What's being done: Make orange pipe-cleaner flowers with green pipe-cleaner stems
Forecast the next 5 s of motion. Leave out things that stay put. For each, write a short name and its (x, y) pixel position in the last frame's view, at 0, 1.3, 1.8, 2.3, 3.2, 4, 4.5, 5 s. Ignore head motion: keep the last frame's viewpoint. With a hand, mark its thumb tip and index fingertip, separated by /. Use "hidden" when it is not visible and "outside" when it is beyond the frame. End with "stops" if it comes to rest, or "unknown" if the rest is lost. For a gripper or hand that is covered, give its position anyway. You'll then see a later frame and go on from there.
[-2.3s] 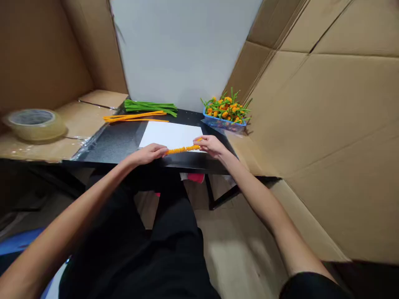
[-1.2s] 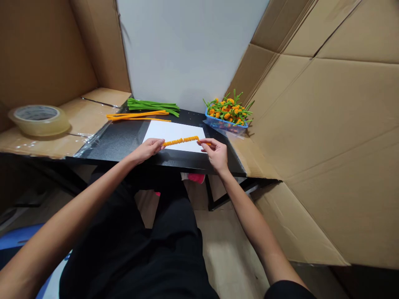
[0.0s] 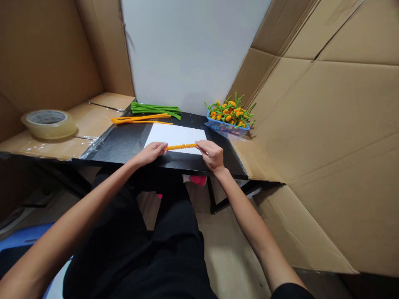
coiled orange pipe cleaner: (181, 147) (179, 151) (173, 141) (175, 146) (173, 142) (175, 144) (176, 146) (178, 149)
left hand: (169, 144)/(164, 154) (173, 153)/(166, 159) (166, 141)/(159, 151) (168, 147)/(157, 155) (165, 141)/(159, 151) (167, 142)/(160, 151) (168, 143)/(160, 152) (172, 145)/(160, 152)
right hand: (197, 146)/(192, 145) (186, 150)/(182, 151) (181, 142)/(180, 141) (183, 147)/(185, 145) (185, 141)/(188, 140) (185, 144)/(190, 141) (186, 148)/(184, 148) (189, 152)/(189, 155)

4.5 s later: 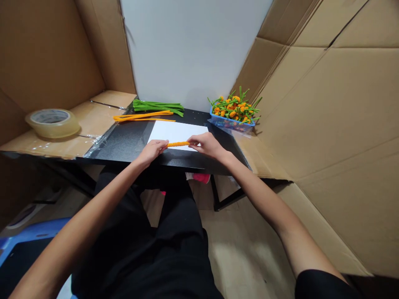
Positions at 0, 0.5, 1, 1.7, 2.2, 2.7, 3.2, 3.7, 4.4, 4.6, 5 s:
coiled orange pipe cleaner: (178, 144) (180, 147) (185, 137) (182, 141) (183, 131) (185, 134) stops
left hand: (171, 141)/(162, 149) (175, 143)/(163, 149) (171, 136)/(171, 125) (168, 138)/(168, 140) (178, 133)/(180, 127) (180, 132)/(183, 135) stops
right hand: (189, 146)/(187, 145) (192, 150)/(192, 153) (195, 146)/(196, 151) (191, 146)/(197, 150) (188, 134)/(191, 141) (189, 134)/(189, 139) (187, 136)/(187, 140) stops

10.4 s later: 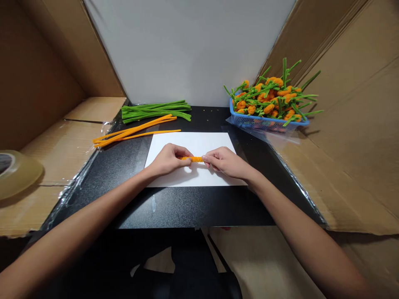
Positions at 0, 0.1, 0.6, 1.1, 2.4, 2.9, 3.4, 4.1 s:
coiled orange pipe cleaner: (195, 159) (195, 159) (195, 159) (195, 153) (195, 161) (195, 165) (196, 167) hidden
left hand: (192, 163)/(194, 162) (192, 162)/(194, 162) (193, 162)/(195, 162) (179, 153)/(178, 152) (187, 162)/(182, 163) (186, 167)/(185, 170) (185, 169)/(186, 172) (200, 165)/(194, 164)
right hand: (201, 158)/(209, 169) (202, 157)/(209, 169) (201, 157)/(210, 168) (207, 152)/(217, 165) (201, 163)/(206, 172) (199, 167)/(201, 169) (201, 168)/(200, 172) (194, 163)/(197, 162)

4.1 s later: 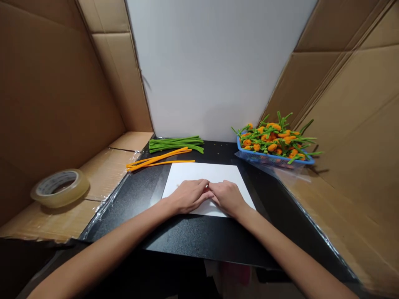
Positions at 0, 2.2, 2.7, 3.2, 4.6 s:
left hand: (213, 194)/(207, 192) (186, 172)/(180, 177) (186, 172)/(181, 177) (186, 168)/(181, 174) (190, 170)/(188, 173)

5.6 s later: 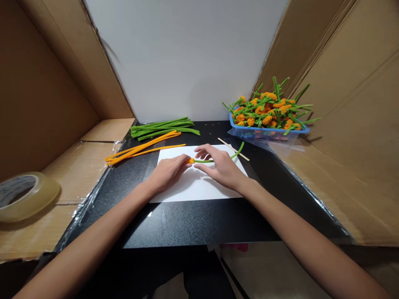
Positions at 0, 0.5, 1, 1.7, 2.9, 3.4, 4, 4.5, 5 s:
coiled orange pipe cleaner: (191, 161) (192, 161) (191, 160) (193, 158) (196, 158) (197, 154) (196, 157) stops
green pipe cleaner: (224, 158) (226, 160) (230, 166) (228, 166) (231, 165) (232, 163) (236, 167) (231, 166) (229, 166)
right hand: (196, 165)/(194, 155) (198, 164)/(192, 157) (198, 162)/(196, 165) (203, 158)/(200, 160) (205, 157)/(203, 161) (209, 154)/(206, 159) (206, 157)/(206, 164) stops

